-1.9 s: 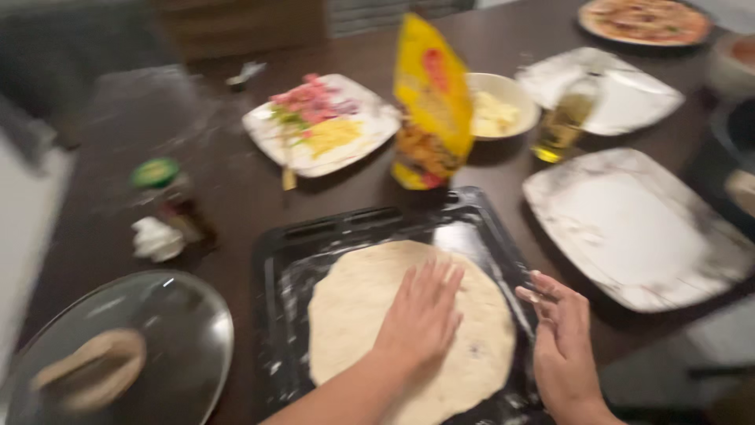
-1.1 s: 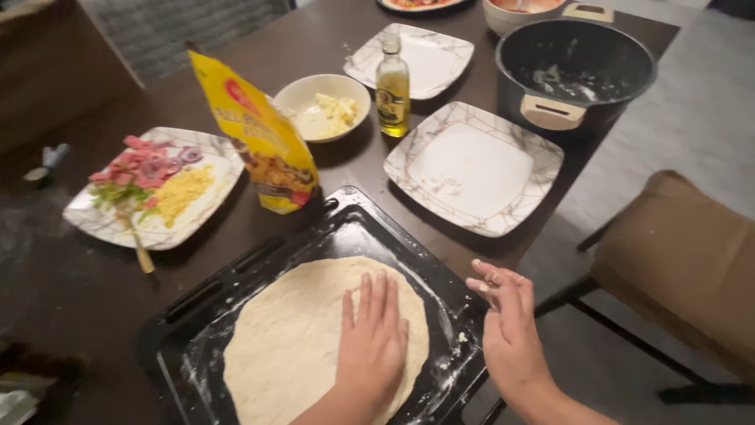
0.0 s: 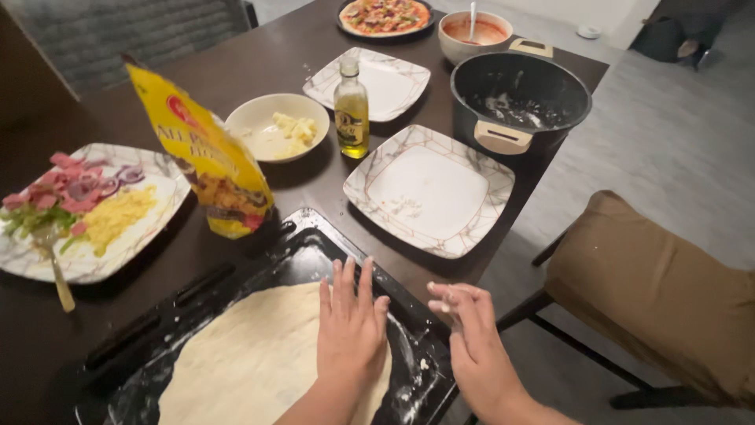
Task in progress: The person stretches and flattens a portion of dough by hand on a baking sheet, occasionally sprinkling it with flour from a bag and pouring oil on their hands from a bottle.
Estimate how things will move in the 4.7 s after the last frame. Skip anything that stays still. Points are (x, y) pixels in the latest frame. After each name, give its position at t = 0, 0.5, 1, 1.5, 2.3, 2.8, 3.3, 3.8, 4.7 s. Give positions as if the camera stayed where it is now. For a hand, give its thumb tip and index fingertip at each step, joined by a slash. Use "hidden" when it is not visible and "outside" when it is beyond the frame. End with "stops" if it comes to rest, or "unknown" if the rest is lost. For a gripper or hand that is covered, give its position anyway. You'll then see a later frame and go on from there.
round pizza dough: (277, 368) (274, 372) (268, 399) outside (250, 383) (259, 381) (293, 379) outside outside
left hand: (382, 300)/(365, 263) (367, 352)/(345, 310) (413, 391)/(389, 330) (280, 394)/(228, 368) (309, 402)/(256, 370) (300, 385)/(269, 362) (275, 388)/(255, 367) (302, 405)/(266, 370) (401, 422)/(390, 385)
right hand: (457, 336)/(435, 293) (446, 331)/(423, 289) (422, 336)/(393, 300) (295, 391)/(275, 351) (318, 393)/(293, 355) (321, 393)/(299, 353) (334, 380)/(308, 360) (373, 347)/(356, 348) (408, 296)/(394, 288)

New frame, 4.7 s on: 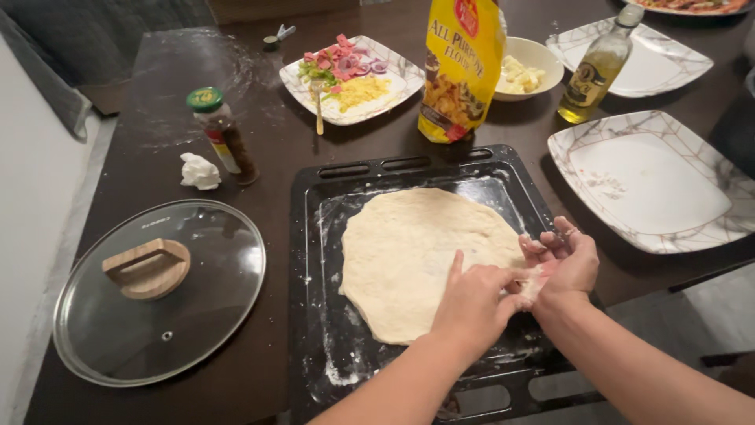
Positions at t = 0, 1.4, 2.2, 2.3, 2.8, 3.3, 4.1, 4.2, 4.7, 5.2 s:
round pizza dough: (431, 267) (435, 258) (435, 258) (435, 258) (435, 258) (411, 259) (438, 253) (438, 253) (427, 257) (433, 259)
left hand: (526, 308)/(527, 281) (543, 359)/(539, 314) (425, 207)/(469, 181) (434, 200)/(480, 183) (473, 221)/(506, 219) (398, 198)/(399, 180) (555, 263)/(553, 234) (558, 268)/(544, 223) (495, 299)/(482, 263) (520, 340)/(501, 277)
right hand: (572, 233)/(558, 223) (610, 183)/(606, 178) (481, 240)/(453, 221) (480, 227)/(454, 204) (495, 201)/(491, 195) (459, 231)/(465, 191) (595, 208)/(584, 204) (596, 205)/(584, 198) (534, 216)/(514, 202) (552, 260)/(533, 225)

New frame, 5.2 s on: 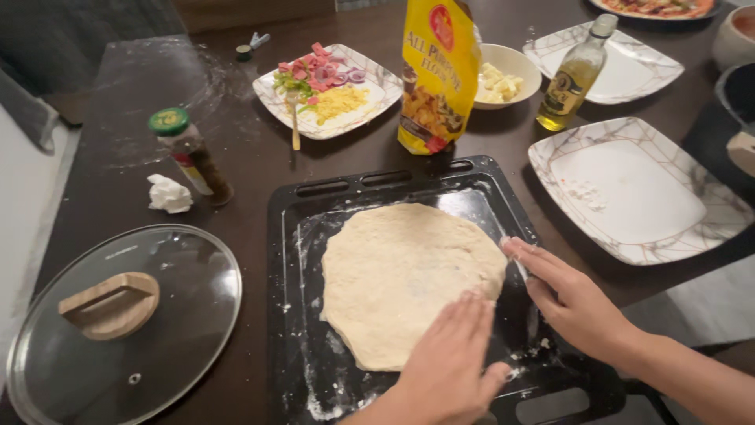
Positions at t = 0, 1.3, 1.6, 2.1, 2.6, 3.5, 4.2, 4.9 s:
left hand: (503, 373)/(481, 305) (530, 285)/(512, 242) (544, 294)/(515, 242) (412, 211)/(408, 196) (420, 231)/(456, 205) (516, 225)/(509, 234) (392, 240)/(400, 240) (438, 244)/(445, 207)
right hand: (531, 285)/(509, 248) (580, 283)/(553, 249) (596, 208)/(583, 183) (584, 213)/(571, 205) (469, 253)/(446, 239) (547, 247)/(519, 236) (438, 269)/(466, 234) (455, 243)/(482, 213)

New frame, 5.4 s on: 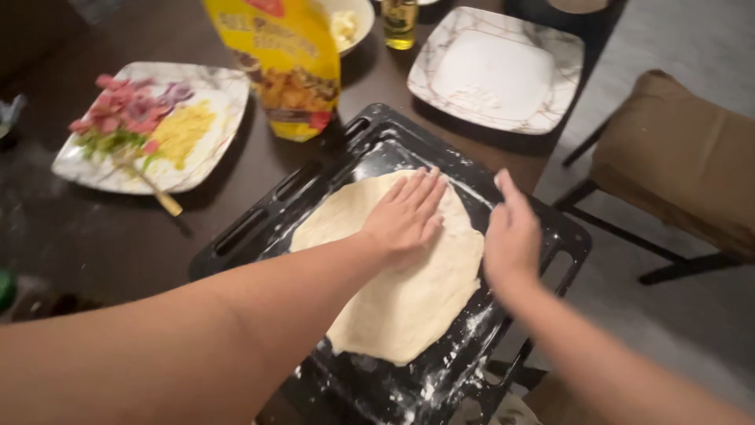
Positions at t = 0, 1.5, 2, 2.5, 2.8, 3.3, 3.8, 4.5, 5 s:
left hand: (438, 218)/(440, 179) (471, 277)/(487, 232) (467, 298)/(494, 251) (463, 307)/(473, 252) (460, 357)/(468, 294) (466, 393)/(450, 327) (465, 385)/(472, 318) (446, 340)/(448, 280) (456, 320)/(467, 265)
right hand: (503, 206)/(497, 179) (533, 241)/(538, 208) (527, 236)/(535, 205) (530, 234)/(536, 208) (526, 238)/(530, 212) (521, 235)/(523, 212) (525, 239)/(526, 215) (521, 231)/(522, 210) (526, 234)/(529, 214)

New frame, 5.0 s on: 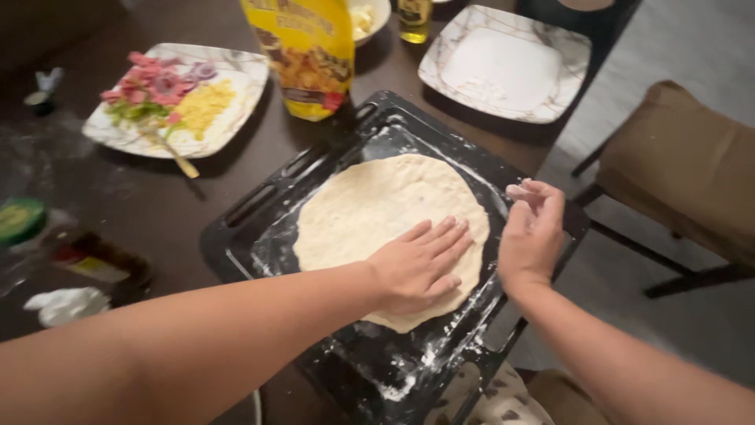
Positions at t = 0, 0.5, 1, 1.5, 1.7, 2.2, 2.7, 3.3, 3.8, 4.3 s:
round pizza dough: (393, 241) (398, 242) (398, 244) (396, 238) (396, 236) (400, 229) (399, 222) (400, 221) (400, 213) (401, 215)
left hand: (456, 282)/(470, 233) (454, 260)/(464, 216) (478, 224)/(481, 190) (465, 190)/(468, 157) (455, 232)/(450, 188) (466, 204)/(454, 165) (445, 176)/(434, 137) (421, 154)/(421, 125) (395, 161)/(387, 138) (379, 185)/(359, 155)
right hand: (526, 206)/(530, 188) (525, 207)/(527, 190) (537, 205)/(538, 189) (535, 200)/(539, 183) (534, 202)/(537, 187) (531, 201)/(534, 186) (527, 197)/(530, 183) (510, 198)/(514, 185) (408, 171)/(399, 141) (386, 172)/(370, 147)

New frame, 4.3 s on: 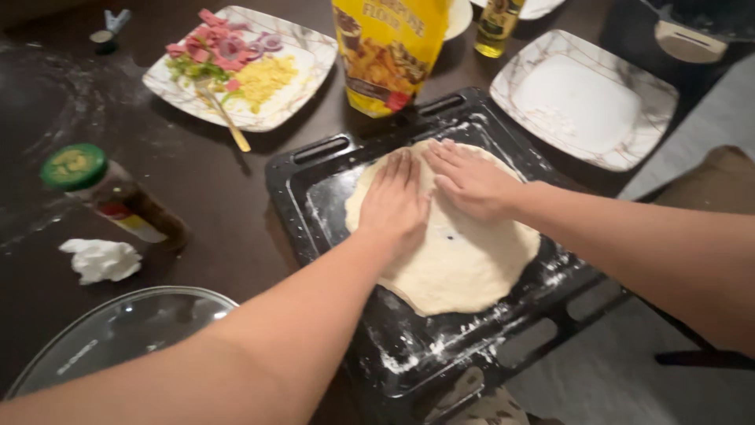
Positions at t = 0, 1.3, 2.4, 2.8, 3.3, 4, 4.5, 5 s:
round pizza dough: (442, 228) (456, 241) (455, 243) (453, 244) (467, 261) (463, 268) (455, 259) (463, 258)
left hand: (428, 192)/(413, 158) (404, 254)/(371, 217) (418, 258)/(384, 219) (468, 237)/(444, 194) (490, 292)/(452, 249) (446, 323)/(383, 297) (388, 279)/(357, 247) (417, 274)/(352, 240)
right hand: (438, 181)/(426, 152) (393, 218)/(369, 181) (492, 241)/(480, 195) (485, 226)/(465, 200) (488, 268)/(468, 222) (377, 285)/(346, 247) (385, 206)/(366, 193) (387, 227)/(353, 200)

